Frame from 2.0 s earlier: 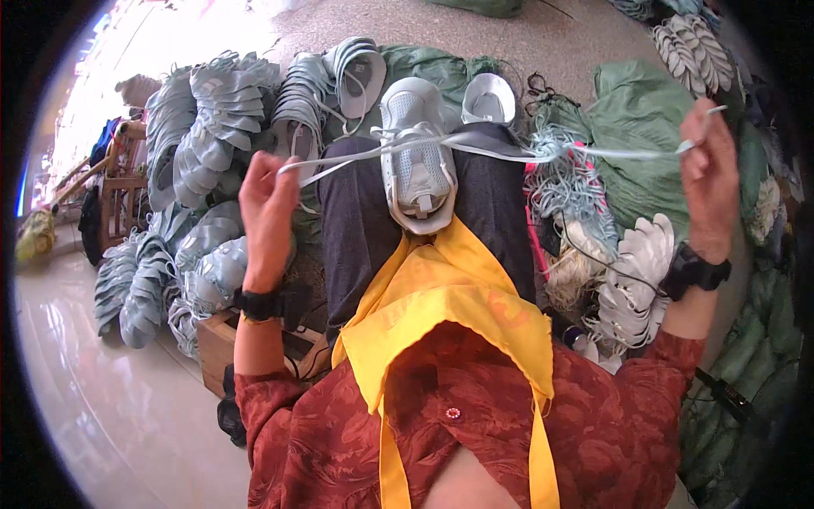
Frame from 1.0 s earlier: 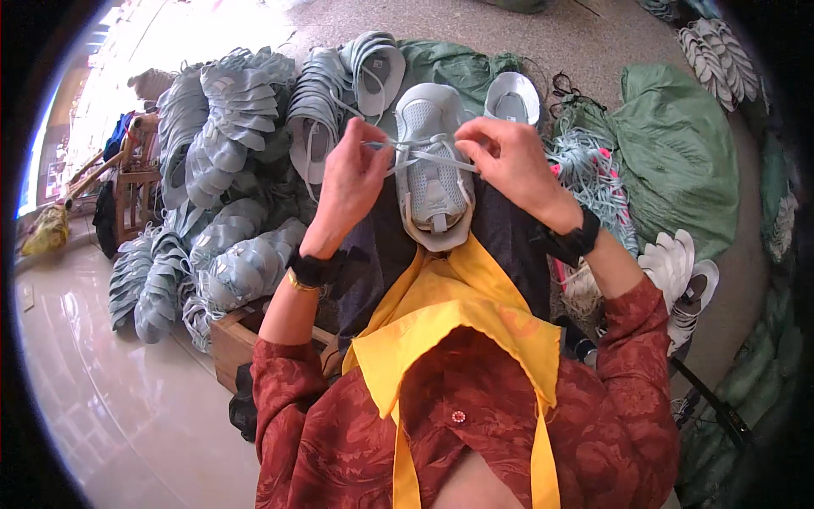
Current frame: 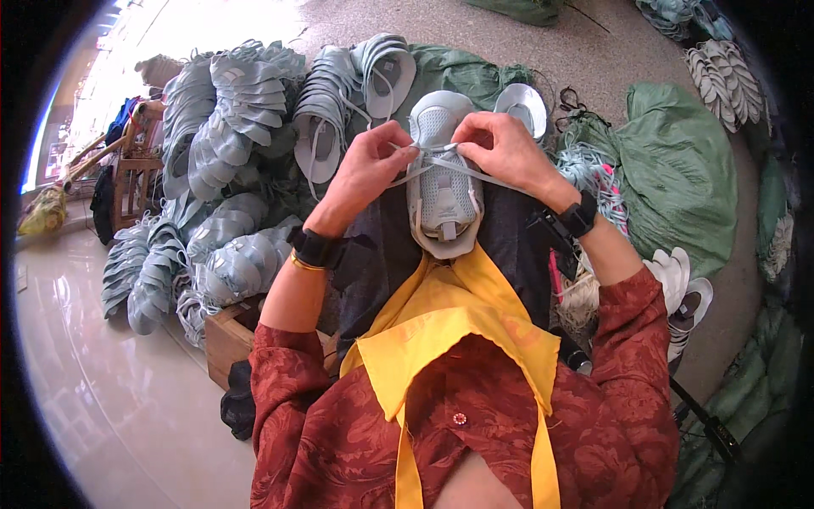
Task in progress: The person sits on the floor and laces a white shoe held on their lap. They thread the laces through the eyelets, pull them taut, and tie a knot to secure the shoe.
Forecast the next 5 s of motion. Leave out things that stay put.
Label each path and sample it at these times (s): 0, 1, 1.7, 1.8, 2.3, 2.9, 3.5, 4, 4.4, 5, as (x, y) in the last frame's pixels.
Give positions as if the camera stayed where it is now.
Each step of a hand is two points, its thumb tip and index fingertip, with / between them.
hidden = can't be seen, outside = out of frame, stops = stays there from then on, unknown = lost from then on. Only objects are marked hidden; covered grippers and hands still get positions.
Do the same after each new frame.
left hand: (414, 151)/(409, 156) (420, 148)/(408, 160) (414, 151)/(406, 150) (415, 154)/(405, 148) (419, 178)/(403, 170) (390, 197)/(382, 195) (382, 190)/(374, 186) (398, 190)/(390, 185) (408, 161)/(400, 158) (373, 200)/(363, 198)
right hand: (462, 147)/(458, 140) (455, 146)/(456, 150) (468, 150)/(472, 148) (472, 169)/(477, 165) (467, 173)/(476, 167) (469, 173)/(476, 173) (522, 186)/(528, 190) (476, 171)/(470, 147) (461, 150)/(454, 142) (497, 161)/(496, 156)

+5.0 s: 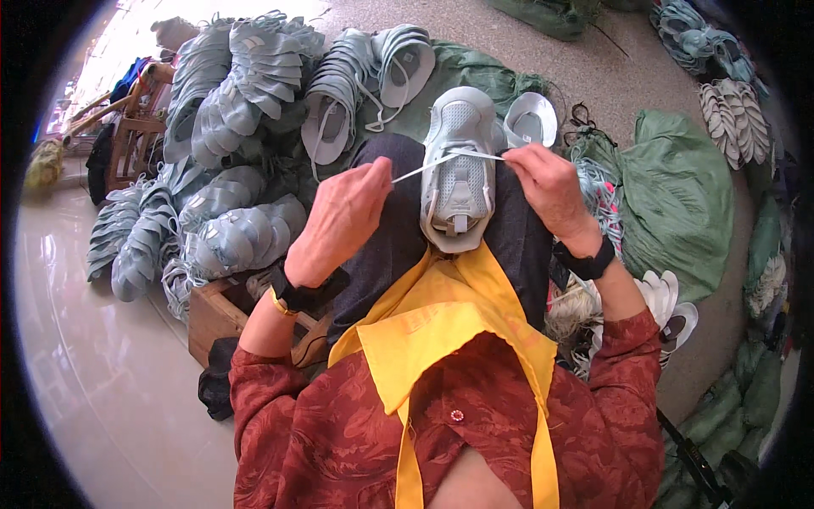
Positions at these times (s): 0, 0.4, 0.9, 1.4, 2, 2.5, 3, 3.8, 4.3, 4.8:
left hand: (386, 185)/(377, 182) (309, 192)/(306, 189) (215, 194)/(211, 193) (165, 206)/(160, 210) (162, 214)/(159, 213) (147, 164)/(148, 164) (400, 227)/(389, 224) (416, 167)/(409, 165) (417, 163)/(410, 163) (421, 150)/(409, 152)
right hand: (513, 164)/(512, 159) (596, 190)/(595, 183) (656, 232)/(656, 225) (672, 247)/(671, 240) (666, 259)/(667, 255) (668, 215)/(664, 213) (517, 211)/(512, 204) (496, 148)/(492, 130) (493, 152)/(489, 138) (488, 153)/(486, 141)

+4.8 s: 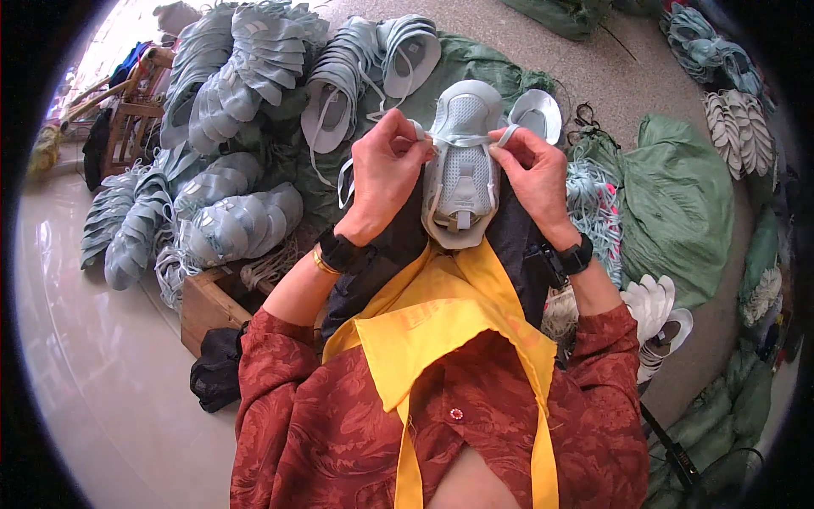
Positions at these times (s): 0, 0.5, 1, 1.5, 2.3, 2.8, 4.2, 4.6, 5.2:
pale blue shoelace: (462, 140) (463, 141) (464, 141) (463, 141) (465, 143) (469, 145) (444, 145) (470, 146) (503, 155)
left hand: (425, 142)/(414, 143) (430, 143)/(417, 144) (432, 151)/(424, 149) (438, 149)/(425, 142) (447, 167)/(432, 150) (442, 166)/(435, 152) (438, 157)/(434, 143) (435, 158)/(430, 149) (476, 162)/(473, 152)
right hand: (495, 148)/(493, 136) (495, 148)/(493, 136) (495, 149)/(493, 138) (490, 148)/(493, 137) (495, 159)/(500, 147) (503, 163)/(500, 155) (450, 152)/(454, 148) (529, 151)/(534, 162) (565, 130)/(551, 142)

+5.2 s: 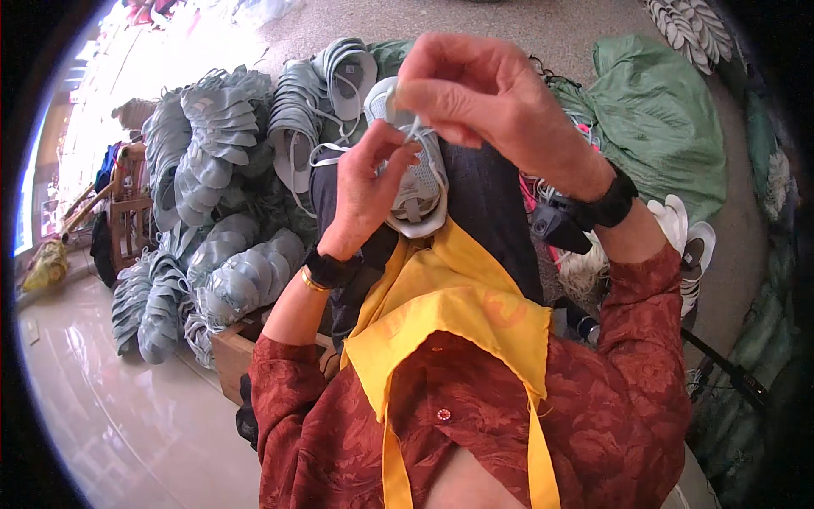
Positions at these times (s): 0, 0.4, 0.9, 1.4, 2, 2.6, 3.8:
pale blue shoelace: (410, 135) (406, 144) (400, 142) (403, 140) (407, 148) (399, 146) (395, 148)
left hand: (410, 151)/(403, 144) (282, 175)/(287, 189) (257, 213)/(250, 219) (378, 151)/(369, 152) (386, 160)/(376, 150) (397, 170)/(378, 172) (366, 178)/(357, 181)
right hand: (405, 87)/(408, 103) (580, 111)/(586, 128) (567, 132)/(563, 130) (441, 141)/(444, 140) (486, 147)/(490, 153) (412, 138)/(414, 133) (427, 134)/(428, 127)

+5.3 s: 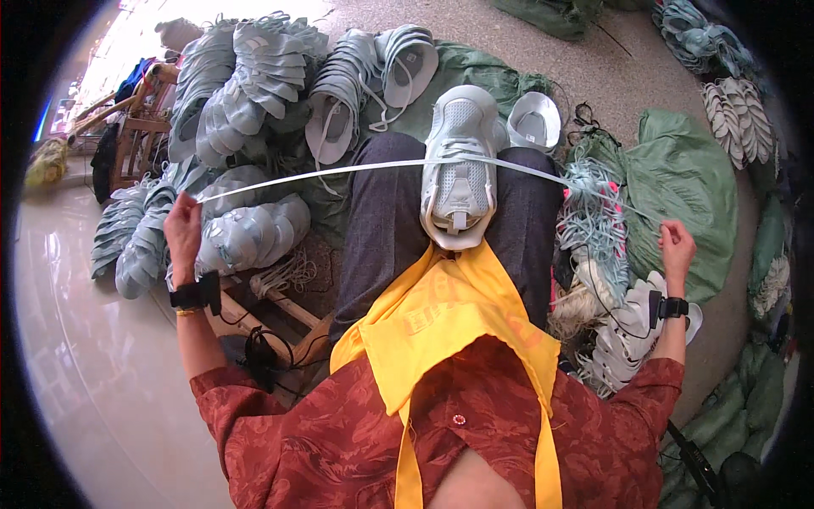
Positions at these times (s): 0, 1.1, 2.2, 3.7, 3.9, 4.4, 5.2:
left hand: (197, 202)/(192, 204) (174, 109)/(174, 109) (412, 172)/(410, 170) (419, 157)/(415, 159) (421, 157)/(418, 158) (420, 161)/(415, 162) (428, 164)/(424, 160)
right hand: (663, 225)/(662, 221) (693, 158)/(687, 144) (502, 155)/(505, 149) (497, 159)/(497, 156) (498, 153)/(498, 154) (515, 158)/(516, 159) (488, 185)/(500, 164)

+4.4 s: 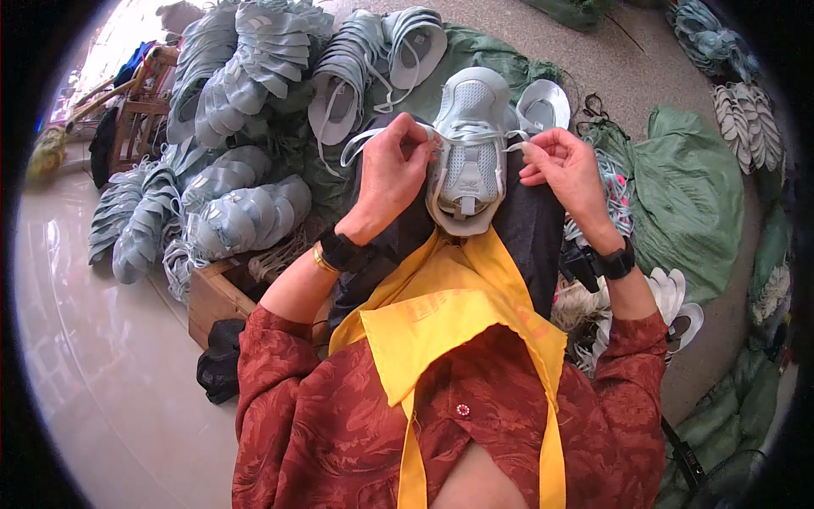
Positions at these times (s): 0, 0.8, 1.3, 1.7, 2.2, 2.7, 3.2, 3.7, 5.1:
pale blue shoelace: (469, 135) (471, 133) (470, 134) (469, 133) (473, 136) (473, 137) (450, 145) (455, 143) (470, 146)
left hand: (428, 143)/(423, 144) (436, 146)/(433, 141) (434, 145)/(426, 143) (438, 143)/(427, 139) (453, 165)/(439, 146) (442, 165)/(436, 144) (444, 160)/(436, 146) (440, 157)/(436, 145) (386, 159)/(366, 149)
right hand: (526, 144)/(527, 146) (498, 170)/(511, 149) (503, 163)/(510, 151) (506, 160)/(509, 145) (511, 162)/(505, 151) (509, 159)/(512, 153) (463, 156)/(464, 151) (467, 147)/(474, 147) (566, 165)/(565, 157)

